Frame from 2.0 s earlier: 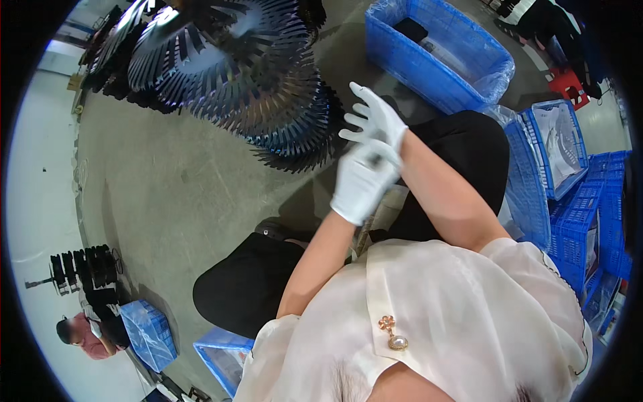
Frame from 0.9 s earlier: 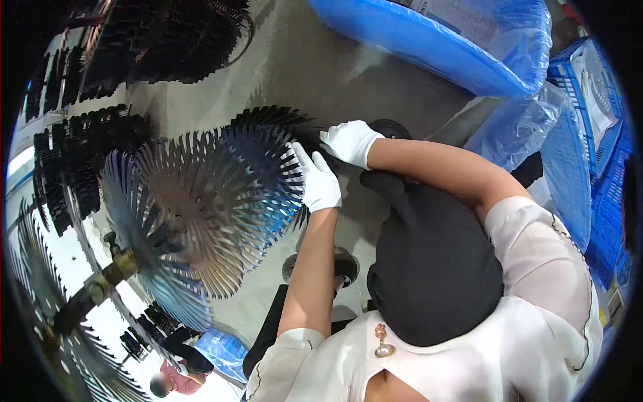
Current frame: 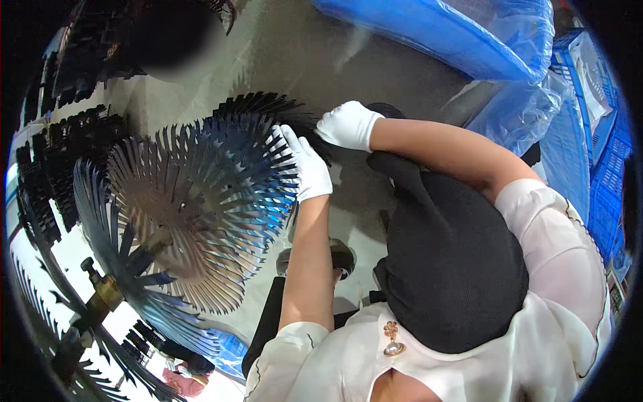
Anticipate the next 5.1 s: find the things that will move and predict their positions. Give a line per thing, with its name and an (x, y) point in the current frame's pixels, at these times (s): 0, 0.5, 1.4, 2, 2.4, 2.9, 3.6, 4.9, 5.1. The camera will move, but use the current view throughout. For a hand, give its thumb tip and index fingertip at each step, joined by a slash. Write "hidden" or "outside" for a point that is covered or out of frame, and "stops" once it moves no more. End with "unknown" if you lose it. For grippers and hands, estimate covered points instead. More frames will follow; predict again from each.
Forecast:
stack of black metal plates: hidden (359, 126) (320, 139) (318, 141) (317, 142) (318, 139) (330, 146) (318, 146) (316, 147)
left hand: (302, 138)/(282, 126) (349, 139)/(357, 140) (310, 143)/(287, 135) (303, 141)/(290, 134) (302, 142)/(290, 135) (305, 144)/(288, 132) (312, 167)/(294, 154) (306, 155)/(292, 139) (305, 153)/(292, 138)
right hand: (325, 133)/(332, 131) (361, 130)/(370, 117) (316, 142)/(312, 126) (313, 142)/(308, 131) (312, 141)/(306, 128) (311, 139)/(305, 126) (331, 155)/(314, 131) (314, 151)/(302, 133) (314, 152)/(301, 134)

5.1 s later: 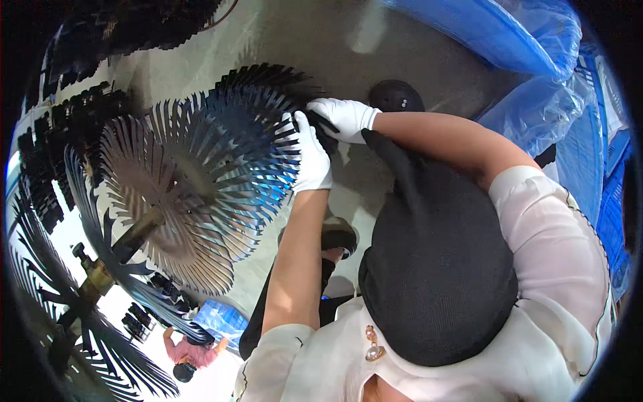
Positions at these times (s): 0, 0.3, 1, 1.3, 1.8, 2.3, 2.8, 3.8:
stack of black metal plates: (323, 123) (323, 123) (324, 124) (322, 123) (324, 122) (334, 115) (337, 131) (327, 128)
left hand: (312, 129)/(298, 112) (309, 128)/(296, 112) (296, 114)/(271, 140) (296, 111)/(275, 131) (299, 111)/(277, 128) (320, 145)/(293, 136) (309, 131)/(272, 144) (306, 116)/(287, 130)
right hand: (321, 128)/(308, 109) (323, 127)/(310, 106) (322, 125)/(309, 108) (324, 126)/(305, 105) (325, 123)/(309, 104) (336, 122)/(318, 96) (340, 145)/(329, 128) (324, 140)/(309, 113)

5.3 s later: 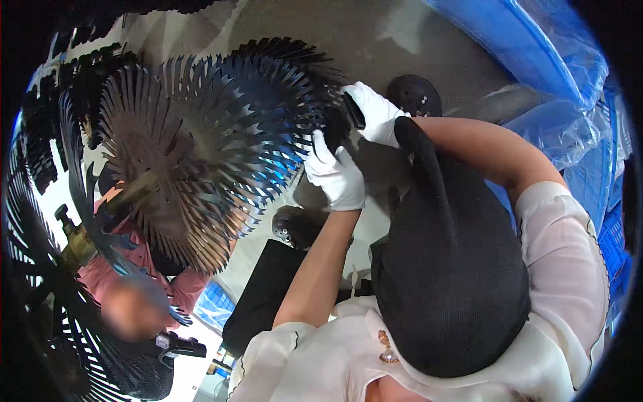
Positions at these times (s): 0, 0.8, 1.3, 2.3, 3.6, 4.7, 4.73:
stack of black metal plates: (353, 111) (350, 126) (350, 124) (345, 128) (350, 119) (357, 126) (357, 127)
left hand: (343, 149)/(315, 132) (322, 108)/(284, 119) (324, 106)/(293, 114) (317, 107)/(298, 114) (322, 110)/(294, 115) (325, 140)/(304, 135) (325, 140)/(304, 134)
right hand: (353, 119)/(343, 92) (354, 141)/(341, 113) (354, 134)/(341, 108) (346, 140)/(333, 109) (346, 126)/(334, 98) (353, 139)/(343, 110) (352, 140)/(342, 112)

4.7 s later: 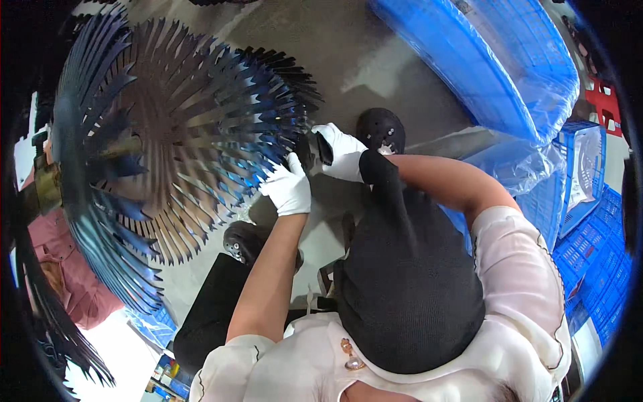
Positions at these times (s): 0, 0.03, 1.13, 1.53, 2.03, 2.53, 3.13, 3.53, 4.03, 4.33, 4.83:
stack of black metal plates: (323, 149) (323, 150) (313, 157) (313, 157) (318, 156) (346, 118) hidden outside outside outside outside
left hand: (290, 159)/(271, 150) (290, 158)/(271, 149) (293, 133)/(266, 131) (290, 134)/(260, 137) (294, 139)/(260, 136) (330, 177)/(310, 154) (261, 366)/(289, 292) (209, 396)/(315, 386) (179, 400)/(280, 401) outside/(363, 374) outside
right hand: (318, 160)/(314, 132) (317, 162)/(312, 134) (308, 167)/(301, 137) (307, 166)/(299, 139) (310, 161)/(298, 144) (338, 135)/(341, 103) unknown

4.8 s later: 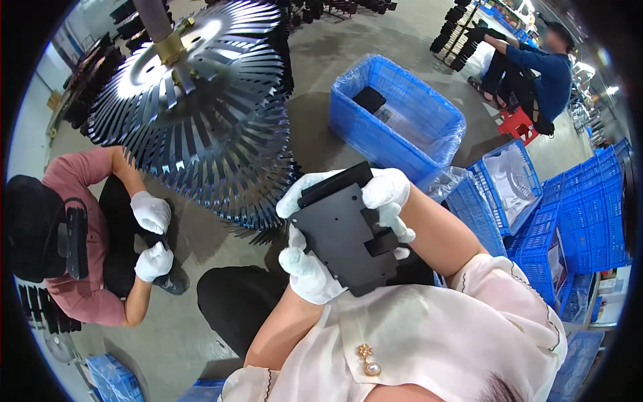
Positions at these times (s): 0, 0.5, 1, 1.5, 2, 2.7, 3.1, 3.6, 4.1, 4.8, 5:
stack of black metal plates: (346, 231) (334, 264) (324, 287) (303, 286) (290, 268) (258, 269) (249, 271) (240, 277) (237, 279) (231, 284) (231, 285)
notched black metal plate: hidden hidden (368, 331) (379, 311) (383, 273) (320, 290) (310, 288) (298, 266) (288, 261) (278, 260) (279, 260)
left hand: (271, 233)/(334, 184) (302, 244)/(364, 252) (298, 286)/(352, 287) (284, 291)/(332, 255) (289, 270)/(325, 244) (285, 282)/(295, 252) (275, 282)/(283, 253) (265, 283)/(271, 253) (266, 284)/(264, 257) (259, 289)/(251, 261) (259, 288)/(251, 261)
right hand: (354, 203)/(291, 213) (337, 223)/(309, 240) (354, 244)/(322, 258) (403, 309)/(400, 302) (414, 260)/(401, 241) (372, 261)/(339, 244) (372, 244)/(322, 234) (372, 220)/(341, 198) (362, 266)/(343, 254) (326, 287)/(304, 283) (326, 287)/(304, 283)

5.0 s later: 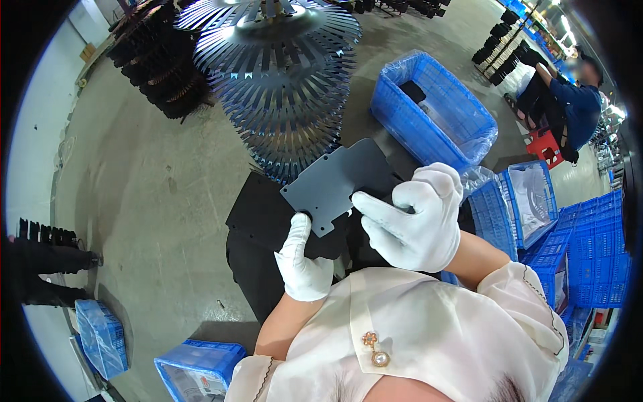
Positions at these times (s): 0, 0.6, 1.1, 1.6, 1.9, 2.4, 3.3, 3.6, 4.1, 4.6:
stack of black metal plates: (269, 216) (274, 215) (282, 212) (306, 212) (308, 213) (294, 198) (400, 264) (404, 264) (395, 262) (394, 253)
notched black metal plate: (337, 184) (344, 184) (361, 170) (381, 159) (400, 145) (326, 222) hidden hidden hidden hidden
left hand: (299, 222)/(294, 197) (303, 219)/(306, 192) (284, 214)/(311, 188) (282, 214)/(331, 195) (274, 215)/(333, 196) (279, 250)/(324, 178) (385, 287)/(426, 275) (399, 257)/(428, 261) (361, 227)/(416, 251) (377, 220)/(412, 237)
right hand: (374, 222)/(362, 205) (401, 160)/(381, 145) (397, 167)/(386, 165) (413, 172)/(398, 185) (413, 183)/(403, 166) (374, 226)/(349, 219) (389, 210)/(355, 233) (388, 223)/(362, 234) (407, 243)/(353, 201) (372, 183)/(348, 198)

